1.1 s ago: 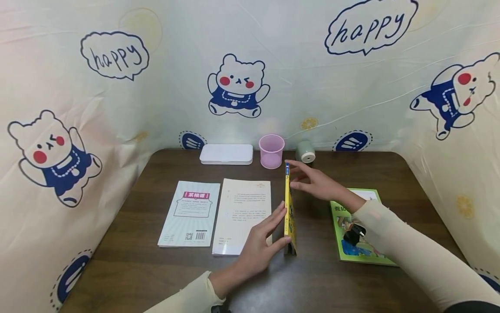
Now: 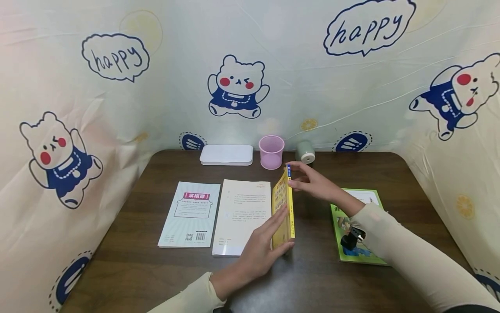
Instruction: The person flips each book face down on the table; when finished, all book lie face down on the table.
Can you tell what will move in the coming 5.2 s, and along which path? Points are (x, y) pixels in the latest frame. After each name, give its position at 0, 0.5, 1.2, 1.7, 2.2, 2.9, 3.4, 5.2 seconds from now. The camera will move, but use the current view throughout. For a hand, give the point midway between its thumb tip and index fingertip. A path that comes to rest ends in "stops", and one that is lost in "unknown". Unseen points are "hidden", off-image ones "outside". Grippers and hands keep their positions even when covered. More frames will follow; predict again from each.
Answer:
yellow book: (284, 207) (290, 209) (297, 212) (301, 214) (304, 217) (302, 220) stops
left hand: (285, 227) (281, 233) (284, 237) (283, 243) (281, 243) stops
right hand: (279, 173) (287, 173) (297, 175) (305, 180) (310, 189) (310, 195) (308, 196) (328, 195)

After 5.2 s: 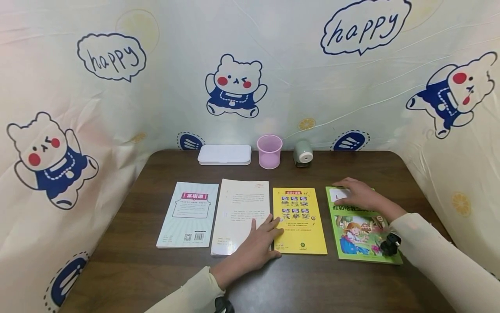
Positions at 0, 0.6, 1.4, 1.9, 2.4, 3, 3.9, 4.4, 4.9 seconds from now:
right hand: (326, 194) (337, 194) (355, 193) stops

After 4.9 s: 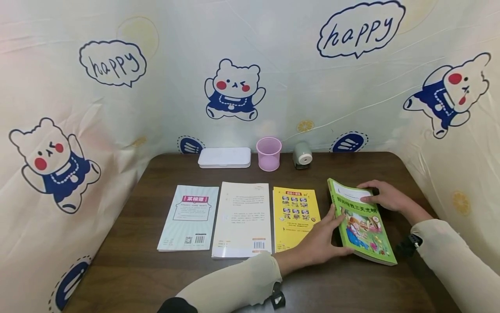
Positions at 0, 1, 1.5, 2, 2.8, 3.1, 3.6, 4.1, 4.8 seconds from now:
green book: (361, 220) (347, 212) (344, 210) (339, 209) (341, 209) (342, 210) (345, 212) (349, 217) (359, 222)
left hand: (345, 230) (352, 226) (353, 228) (354, 229) (349, 223) (342, 227) (343, 235) (342, 246) unknown
right hand: (352, 194) (335, 183) (332, 176) (329, 166) (329, 166) (331, 166) (337, 167) (340, 173) (353, 184)

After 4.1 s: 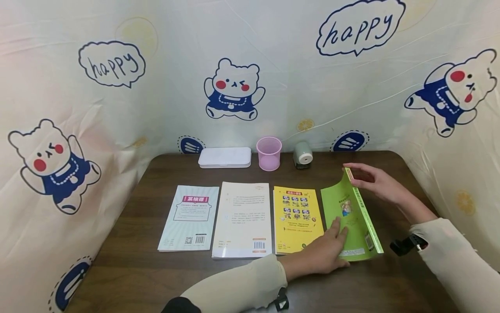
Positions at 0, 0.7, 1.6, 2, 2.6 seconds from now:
green book: (350, 217) (360, 222) stops
right hand: (341, 173) (354, 184) (360, 193) stops

